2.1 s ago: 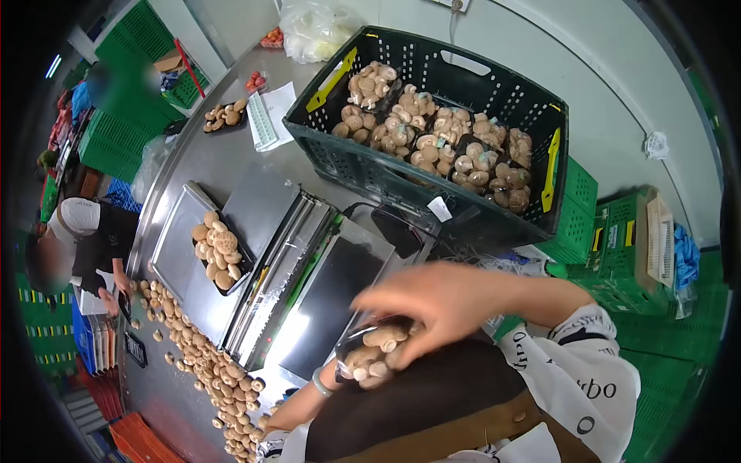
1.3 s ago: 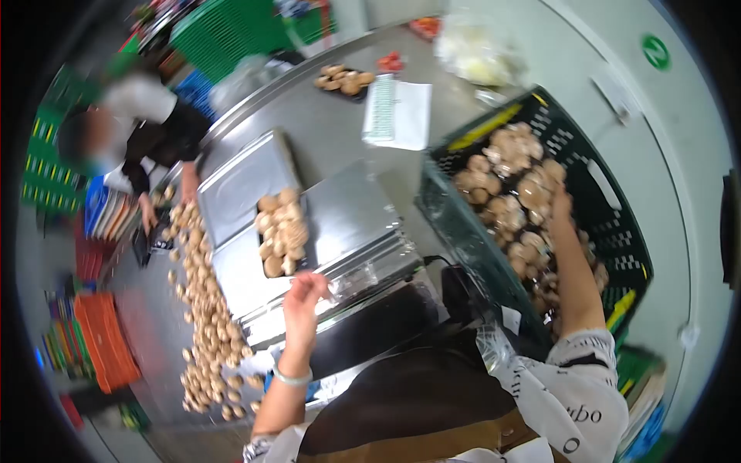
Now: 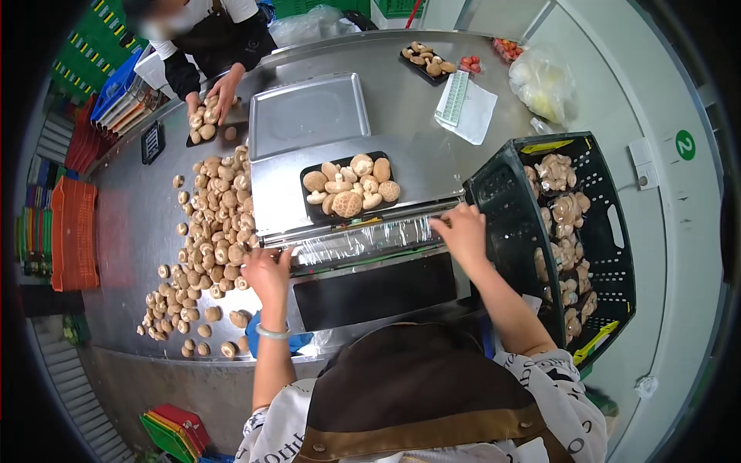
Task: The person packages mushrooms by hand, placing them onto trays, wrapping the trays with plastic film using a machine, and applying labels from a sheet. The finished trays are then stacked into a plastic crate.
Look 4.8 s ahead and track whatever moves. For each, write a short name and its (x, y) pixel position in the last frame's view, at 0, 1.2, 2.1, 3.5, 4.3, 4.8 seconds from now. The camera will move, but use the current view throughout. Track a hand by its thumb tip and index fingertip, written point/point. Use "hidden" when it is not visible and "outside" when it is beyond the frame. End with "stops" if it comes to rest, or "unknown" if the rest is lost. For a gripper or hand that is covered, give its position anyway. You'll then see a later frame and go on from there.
black tray of mushrooms: (350, 188) (356, 213) (380, 292) (446, 392) (599, 260) (580, 247)
clear plastic wrapping film: (359, 243) (356, 221) (367, 237) stops
left hand: (288, 250)/(276, 257) (312, 184)/(312, 195) (321, 264)/(326, 278) (431, 366)/(446, 343) (472, 289)/(473, 285) (432, 248)/(432, 248)
right hand: (434, 223)/(447, 221) (384, 179)/(389, 181) (414, 245)/(412, 258) (469, 397)/(464, 409) (616, 259)/(609, 261) (599, 243)/(600, 252)

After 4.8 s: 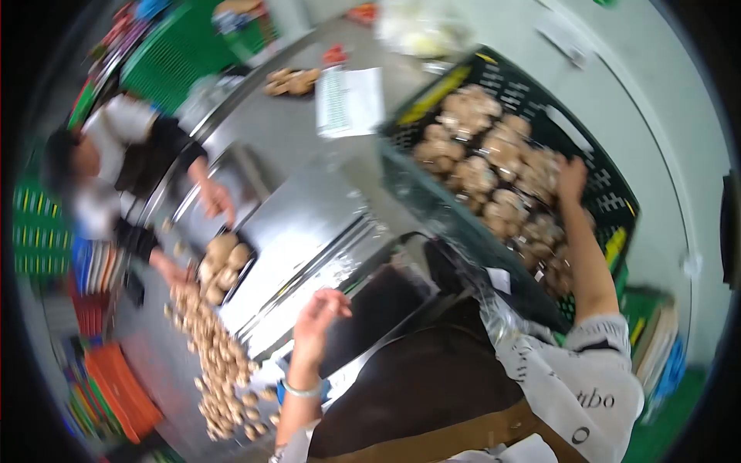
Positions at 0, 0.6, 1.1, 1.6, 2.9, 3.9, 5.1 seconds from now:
black tray of mushrooms: (225, 266) (229, 261) (260, 262) (268, 258) (274, 307) (363, 352) (476, 350)
clear plastic wrapping film: (318, 284) (318, 284) (318, 284) (310, 297) (285, 307) (314, 291) (314, 291)
left hand: (336, 301)/(339, 298) (216, 265)/(215, 255) (230, 272)/(221, 257) (265, 326)/(264, 333) (229, 312)/(239, 313) (303, 357)/(298, 360) (440, 361)/(445, 343)
right hand: (560, 157)/(568, 164) (230, 256)/(220, 230) (261, 253)/(252, 223) (335, 266)/(346, 259) (272, 257)/(288, 261) (427, 308)/(431, 302) (493, 332)/(490, 290)

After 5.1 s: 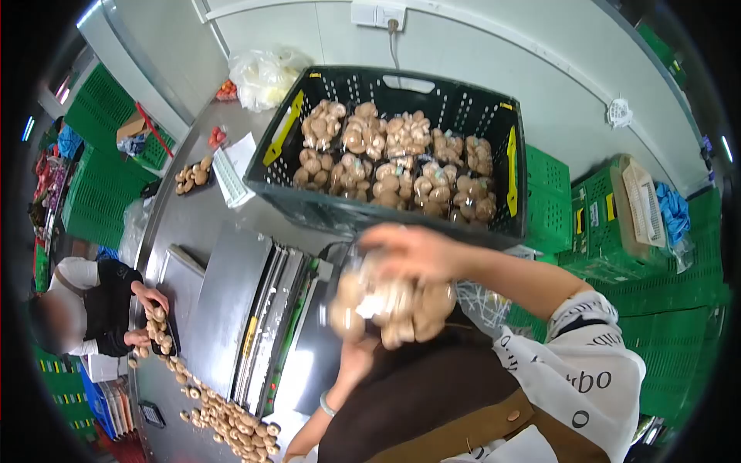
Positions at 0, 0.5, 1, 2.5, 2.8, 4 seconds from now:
black tray of mushrooms: (391, 301) (459, 143) (460, 135) hidden (412, 162) (412, 162)
black tray of mushrooms: (161, 329) (161, 329) (161, 329) (165, 316) (181, 321) (209, 327)
left hand: (382, 332)/(380, 315) (318, 293)/(317, 287) (241, 345)/(243, 341) (173, 329)/(155, 331) (193, 340)/(168, 336) (224, 337)/(195, 329)
right hand: (379, 273)/(365, 241) (464, 123)/(472, 124) (433, 101)/(444, 88) (161, 309)/(156, 286) (186, 311)/(177, 283) (200, 309)/(196, 305)

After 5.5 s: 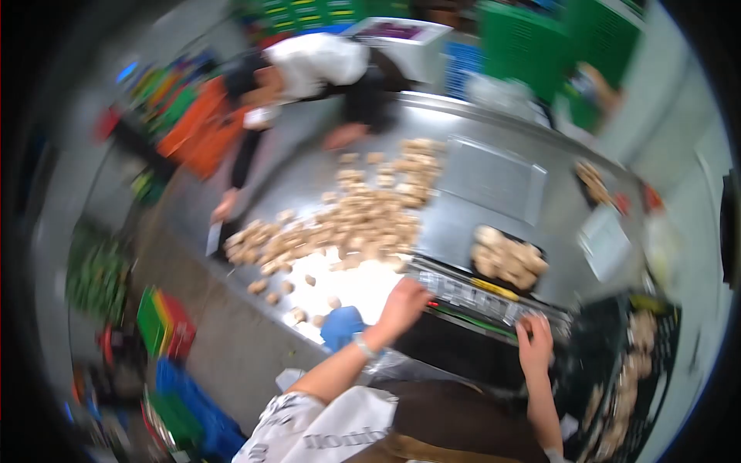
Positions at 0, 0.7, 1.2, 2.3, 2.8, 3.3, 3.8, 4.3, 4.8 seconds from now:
clear plastic wrapping film: (475, 299) (478, 295) (478, 295) (478, 295) (478, 295) (478, 295) (488, 306) (525, 255) (508, 267)
left hand: (429, 296)/(423, 296) (377, 383)/(380, 374) (376, 435)/(366, 423) outside outside/(310, 447) (369, 359)/(371, 348) (448, 285)/(437, 283) (459, 187)/(463, 197) (493, 223)/(491, 223)
right hand: (519, 327)/(523, 323) (374, 415)/(351, 397) (615, 35)/(596, 37) outside/(460, 453) outside (502, 363)/(507, 345) (538, 321)/(544, 324) (609, 263)/(602, 267) (546, 244)/(546, 248)

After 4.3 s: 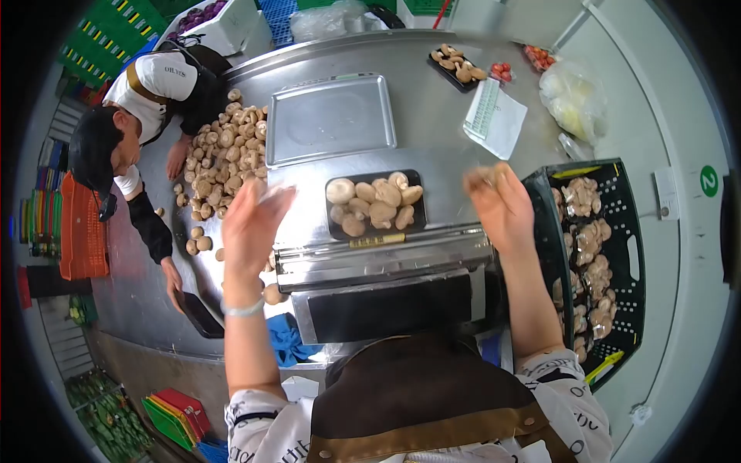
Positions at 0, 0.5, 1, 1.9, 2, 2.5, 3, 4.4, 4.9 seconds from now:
black tray of mushrooms: (374, 204) (374, 204) (384, 231) (395, 306) (396, 310) (415, 323) (433, 400) (567, 203) (567, 203)
clear plastic wrapping film: (376, 208) (383, 207) (386, 235) (386, 256) stops
left hand: (246, 189)/(258, 196) (337, 177)/(336, 177) (334, 210)/(334, 225) (347, 305)/(345, 301) (341, 304)/(338, 303) (378, 298)/(393, 285) (459, 391)/(471, 371) (257, 247)/(258, 242) (315, 134)/(316, 131)
right hand: (497, 170)/(490, 178) (415, 163)/(418, 166) (421, 194)/(424, 199) (444, 285)/(445, 282) (449, 292)/(450, 287) (462, 318)/(465, 315) (411, 391)/(407, 386) (594, 234)/(596, 229) (466, 105)/(467, 101)

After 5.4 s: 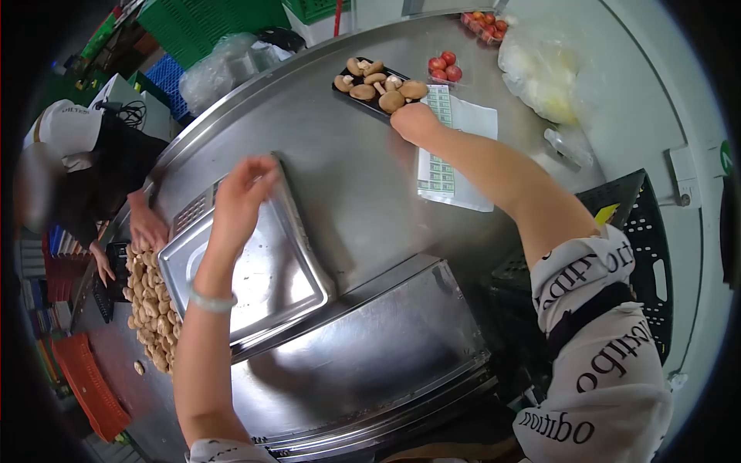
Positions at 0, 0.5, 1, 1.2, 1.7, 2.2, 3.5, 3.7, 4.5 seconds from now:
black tray with fewer mushrooms: (377, 89) (365, 176) (368, 173) (357, 232) (331, 394) (335, 406) (360, 445) outside (407, 459)
clear plastic wrapping film: (374, 415) (374, 415) (374, 415) (374, 415) (374, 415) (366, 419) (364, 432) outside (375, 423)
left hand: (272, 175)/(272, 167) (326, 145)/(326, 163) (320, 158)/(317, 167) (280, 232)/(277, 216) (275, 422)/(264, 392) (283, 457)/(277, 457) (302, 451)/(306, 441) outside outside
right hand: (403, 125)/(404, 127) (414, 185)/(417, 186) (429, 160)/(416, 150) (443, 212)/(424, 197) (393, 372)/(378, 352) (456, 411)/(469, 402) (386, 435)/(396, 403) outside (462, 438)/(460, 432)

